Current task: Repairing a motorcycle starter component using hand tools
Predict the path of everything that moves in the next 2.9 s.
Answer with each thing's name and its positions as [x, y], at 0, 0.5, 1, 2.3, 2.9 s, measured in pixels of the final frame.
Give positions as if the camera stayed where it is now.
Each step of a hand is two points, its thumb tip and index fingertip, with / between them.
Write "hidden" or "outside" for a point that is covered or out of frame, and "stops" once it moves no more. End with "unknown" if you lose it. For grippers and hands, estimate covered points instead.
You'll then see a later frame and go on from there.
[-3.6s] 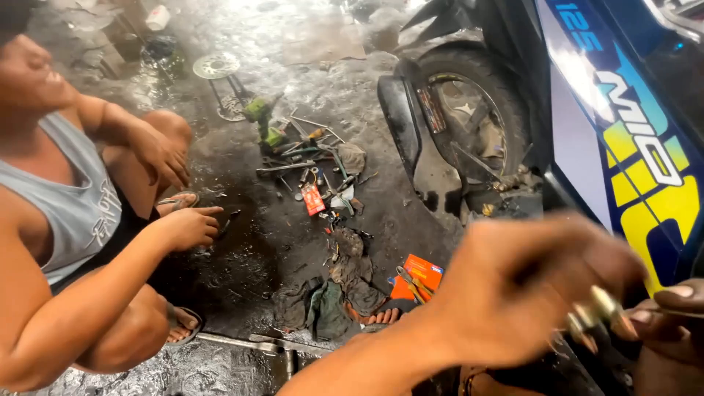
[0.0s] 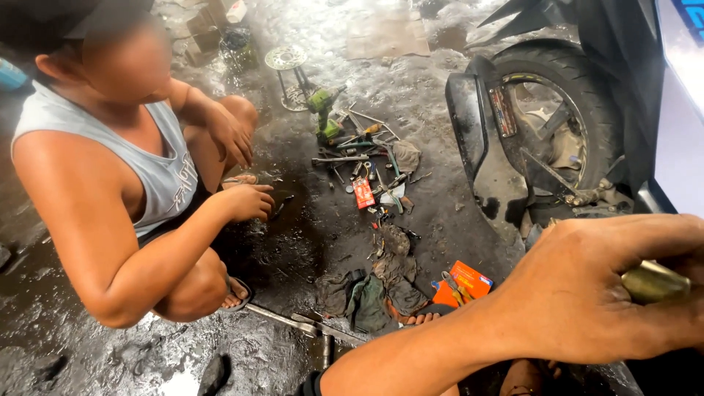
starter relay with brass terminals and wires: [653, 284] [668, 292] [648, 260] [664, 266] [641, 256]
left hand: [699, 311]/outside outside outside outside/[680, 250] [667, 201]/[661, 233]

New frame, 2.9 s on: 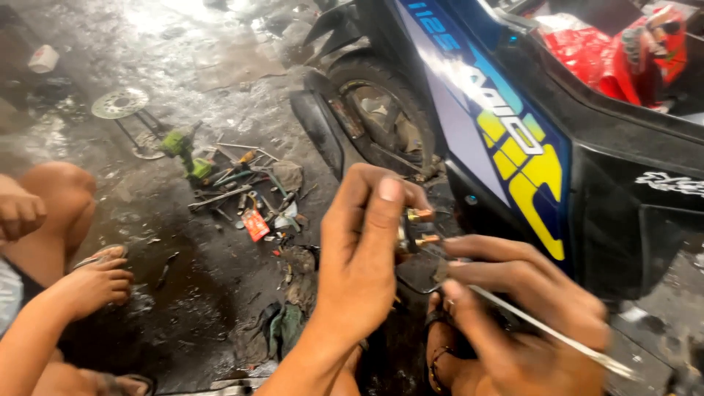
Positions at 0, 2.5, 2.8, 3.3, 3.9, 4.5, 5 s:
starter relay with brass terminals and wires: [407, 231] [478, 260] [475, 259] [480, 292] [479, 297] [454, 274] [464, 270]
left hand: [403, 185]/[418, 207] [499, 293]/[506, 228] [495, 274]/[505, 232] [485, 262]/[486, 251] [485, 272]/[495, 253] [473, 257]/[475, 237] [496, 294]/[498, 224]
right hand: [443, 297]/[447, 291] [538, 262]/[542, 249] [520, 258]/[516, 253] [517, 270]/[493, 254] [518, 279]/[494, 262] [501, 289]/[485, 302] [520, 286]/[506, 251]

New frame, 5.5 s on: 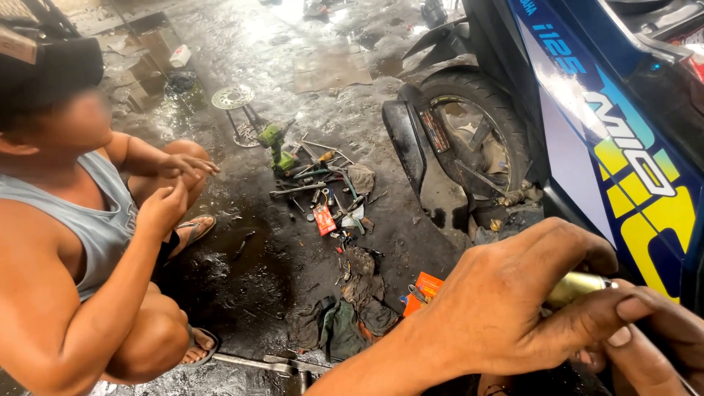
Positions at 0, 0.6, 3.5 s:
starter relay with brass terminals and wires: [579, 289] [606, 299] [545, 253]
left hand: [628, 310]/[613, 262] [606, 340]/[639, 262] [586, 266]/[589, 238]
right hand: [609, 327]/[622, 304] [625, 330]/[643, 309] unknown

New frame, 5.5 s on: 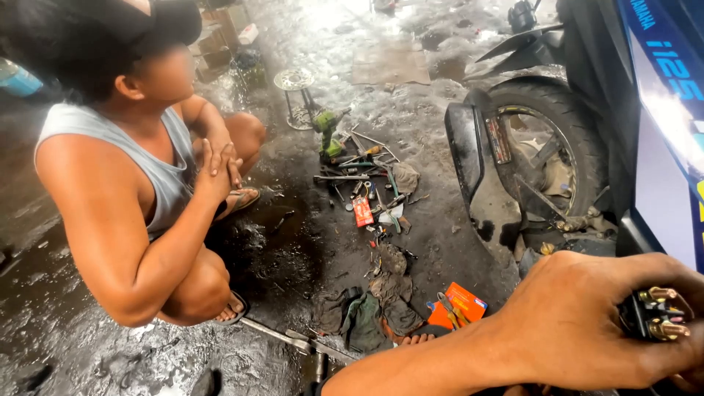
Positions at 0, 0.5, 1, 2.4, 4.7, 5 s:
starter relay with brass terminals and wires: [651, 314] [668, 350] [658, 359] [609, 292] [594, 329] [598, 335]
left hand: [695, 335]/[702, 296] [694, 379]/outside outside/[700, 357] [686, 312]/[679, 283] [695, 375]/[676, 363] [697, 375]/[672, 370]

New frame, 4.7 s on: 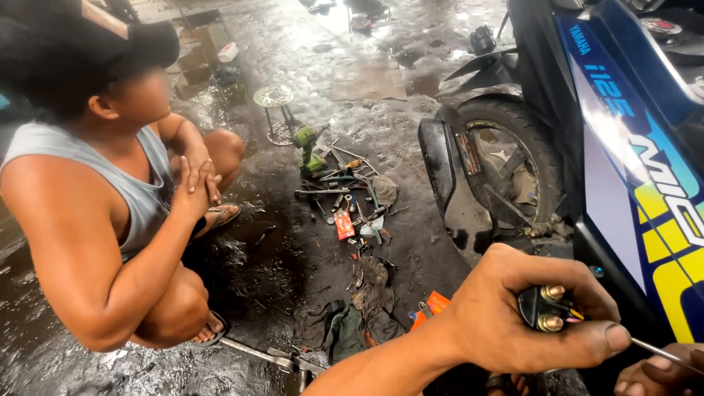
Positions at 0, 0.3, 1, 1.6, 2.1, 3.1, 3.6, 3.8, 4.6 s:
starter relay with brass terminals and wires: [546, 308] [548, 313] [526, 288] [546, 301] [569, 322] [561, 280] [555, 291] [559, 291] [561, 286]
thin metal screwdriver shaft: [671, 358] [667, 359] [685, 370] outside outside outside outside outside [650, 380]
left hand: [621, 338]/[610, 331] [623, 338]/[606, 337] [594, 313]/[579, 320] [622, 323]/[605, 322] [645, 350]/[601, 338] [592, 301]/[590, 254] [615, 300]/[598, 295] [615, 304]/[591, 299] [593, 314]/[566, 273]

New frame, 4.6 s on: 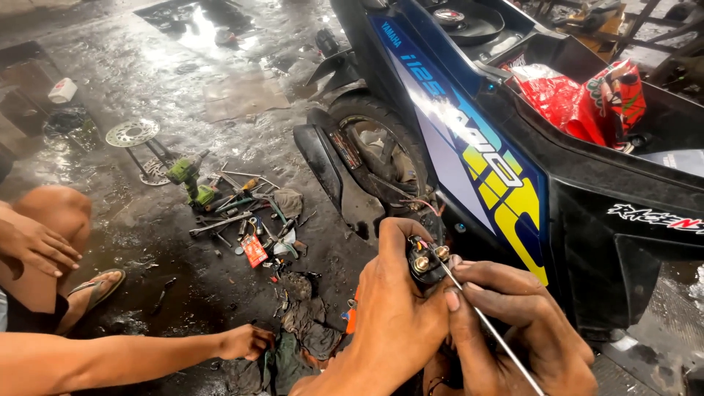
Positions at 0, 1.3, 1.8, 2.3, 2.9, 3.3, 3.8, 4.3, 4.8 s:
starter relay with brass terminals and wires: [426, 261] [380, 271] [391, 274] [382, 285] [392, 260] [369, 264] [379, 262] [377, 278] [381, 280]
thin metal screwdriver shaft: [491, 328] [413, 309] [423, 312] [431, 332] [422, 299] [403, 310] [418, 301] [406, 307] [429, 312]
left hand: [453, 277]/[427, 247] [431, 244]/[397, 256] [437, 272]/[409, 269] [434, 311]/[406, 290] [430, 235]/[404, 249] [412, 226]/[377, 241] [423, 229]/[391, 239] [411, 233]/[387, 258] [426, 249]/[396, 272]
right hand: [451, 286]/[464, 305] [447, 334]/[432, 346] [453, 335]/[425, 335] [462, 347]/[434, 341] [448, 328]/[422, 327] [445, 333]/[420, 363] [457, 313]/[442, 360] [447, 331]/[428, 379] [467, 319]/[468, 372]

